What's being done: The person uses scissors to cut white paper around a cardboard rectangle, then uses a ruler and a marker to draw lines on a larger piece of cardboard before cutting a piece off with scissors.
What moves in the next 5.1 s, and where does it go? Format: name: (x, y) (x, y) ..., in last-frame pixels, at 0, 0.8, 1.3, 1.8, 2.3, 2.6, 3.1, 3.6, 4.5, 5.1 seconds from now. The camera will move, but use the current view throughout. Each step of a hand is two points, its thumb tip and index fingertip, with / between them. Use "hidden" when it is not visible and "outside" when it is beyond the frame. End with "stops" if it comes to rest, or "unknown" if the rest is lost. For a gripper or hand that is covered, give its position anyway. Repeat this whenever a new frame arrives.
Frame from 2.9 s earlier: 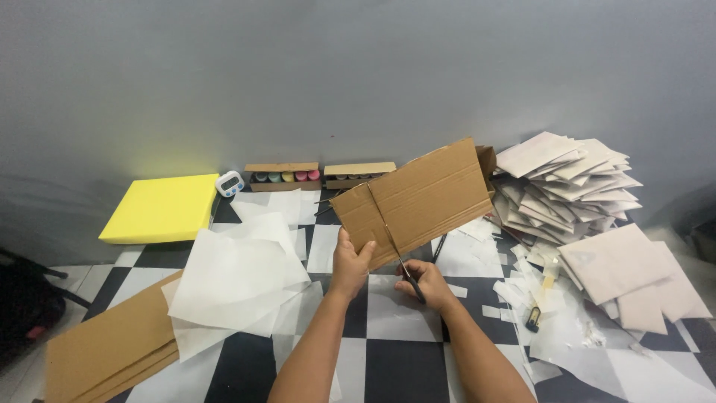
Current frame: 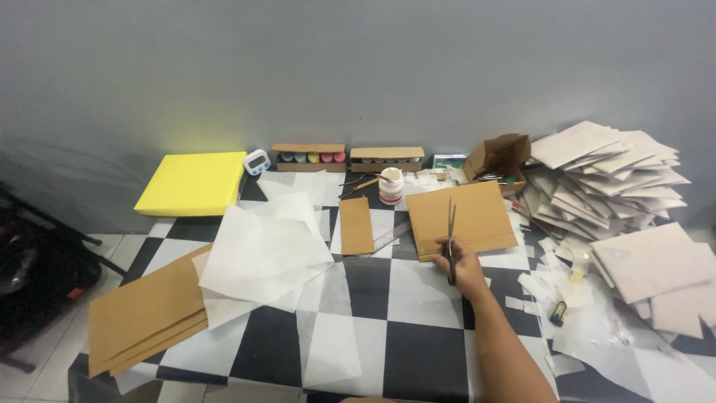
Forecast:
black-handled scissors: (451, 244) (539, 246) (518, 242) (526, 240) stops
large brown cardboard rectangle: (461, 221) (444, 223) (426, 278) (428, 275) (441, 267) (442, 265) (445, 265) (459, 268) stops
narrow brown cardboard strip: (356, 226) (356, 226) (354, 213) (353, 216) (385, 228) (411, 212) stops
clear plastic ruler: (389, 237) (389, 237) (389, 237) (389, 237) (389, 237) (404, 214) (403, 219) (413, 246) (413, 242) (409, 243)
left hand: (534, 386)/(555, 384) (408, 229)/(403, 221) (361, 232)/(340, 216) (352, 224)/(344, 219) (389, 246)/(387, 236) (379, 255)/(374, 246) (375, 252)/(366, 250) (401, 279)/(394, 270) (411, 280)/(414, 248) (401, 257)/(397, 242)
right hand: (435, 258)/(440, 242) (520, 238)/(519, 235) (534, 253)/(539, 238) (434, 305)/(428, 257) (442, 292)/(434, 246) (442, 292)/(435, 247) (406, 282)/(421, 243) (426, 278)/(435, 247) (437, 263)/(452, 248) (427, 297)/(443, 253)

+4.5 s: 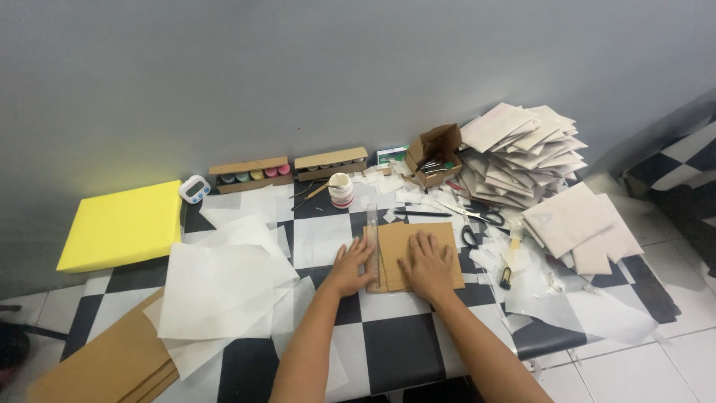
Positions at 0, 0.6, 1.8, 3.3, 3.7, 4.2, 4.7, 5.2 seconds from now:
clear plastic ruler: (373, 244) (368, 243) (366, 242) (354, 236) stops
left hand: (377, 276)/(374, 245) (364, 255)/(357, 241) (372, 259)/(362, 267) (394, 286)/(397, 250) (395, 284)/(398, 250) (395, 283)/(398, 248) (385, 264)/(394, 248) (398, 288)/(395, 245)
right hand: (398, 257)/(409, 238) (395, 290)/(401, 245) (394, 291)/(400, 245) (422, 255)/(422, 231) (418, 263)/(415, 242) (430, 228)/(423, 221) (427, 221)/(423, 212) (428, 218)/(425, 216)

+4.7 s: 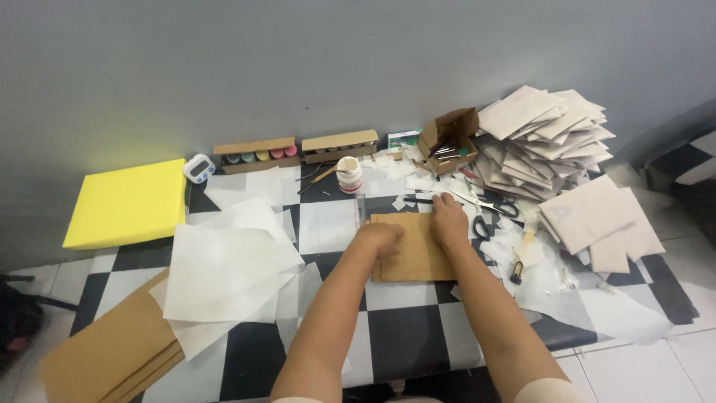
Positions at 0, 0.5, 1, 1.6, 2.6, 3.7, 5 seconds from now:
narrow brown cardboard strip: (381, 260) (381, 260) (381, 260) (381, 260) (381, 260) (381, 260) (397, 237)
black marker pen: (424, 201) (427, 203) (427, 198) (437, 226) (441, 287) (429, 204) (456, 256)
left hand: (393, 254)/(403, 237) (405, 279)/(404, 235) (405, 279)/(405, 236) (409, 275)/(406, 237) (405, 266)/(413, 239) (410, 274)/(410, 237) (413, 258)/(402, 229)
right hand: (438, 211)/(435, 201) (439, 208)/(436, 206) (438, 202)/(436, 200) (424, 221)/(422, 215) (429, 284)/(427, 281) (410, 212)/(414, 207) (457, 263)/(444, 247)

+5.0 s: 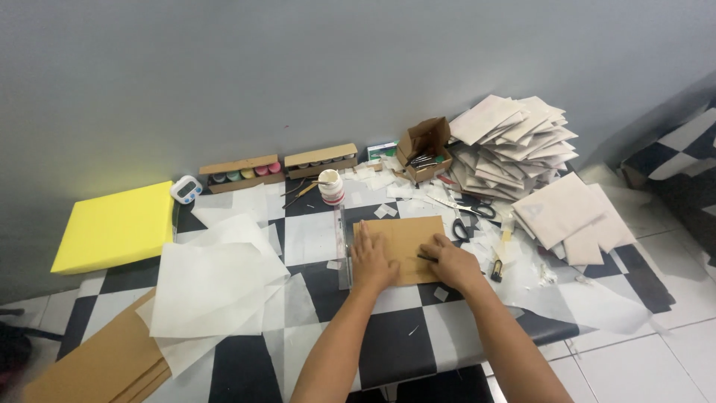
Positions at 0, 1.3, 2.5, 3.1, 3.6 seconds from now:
narrow brown cardboard strip: (369, 240) (359, 237) (349, 228) (402, 243) (412, 248)
clear plastic ruler: (342, 246) (300, 237) (428, 238) (429, 240) (438, 232)
black marker pen: (430, 256) hidden (439, 254) (441, 256) (448, 246)
left hand: (392, 262)/(380, 235) (305, 269)/(304, 267) (387, 255)/(376, 235) (407, 271)/(403, 273) (396, 265)/(387, 240)
right hand: (435, 265)/(422, 251) (426, 276)/(422, 250) (432, 265)/(436, 242) (435, 263)/(438, 242) (445, 257)/(446, 238)

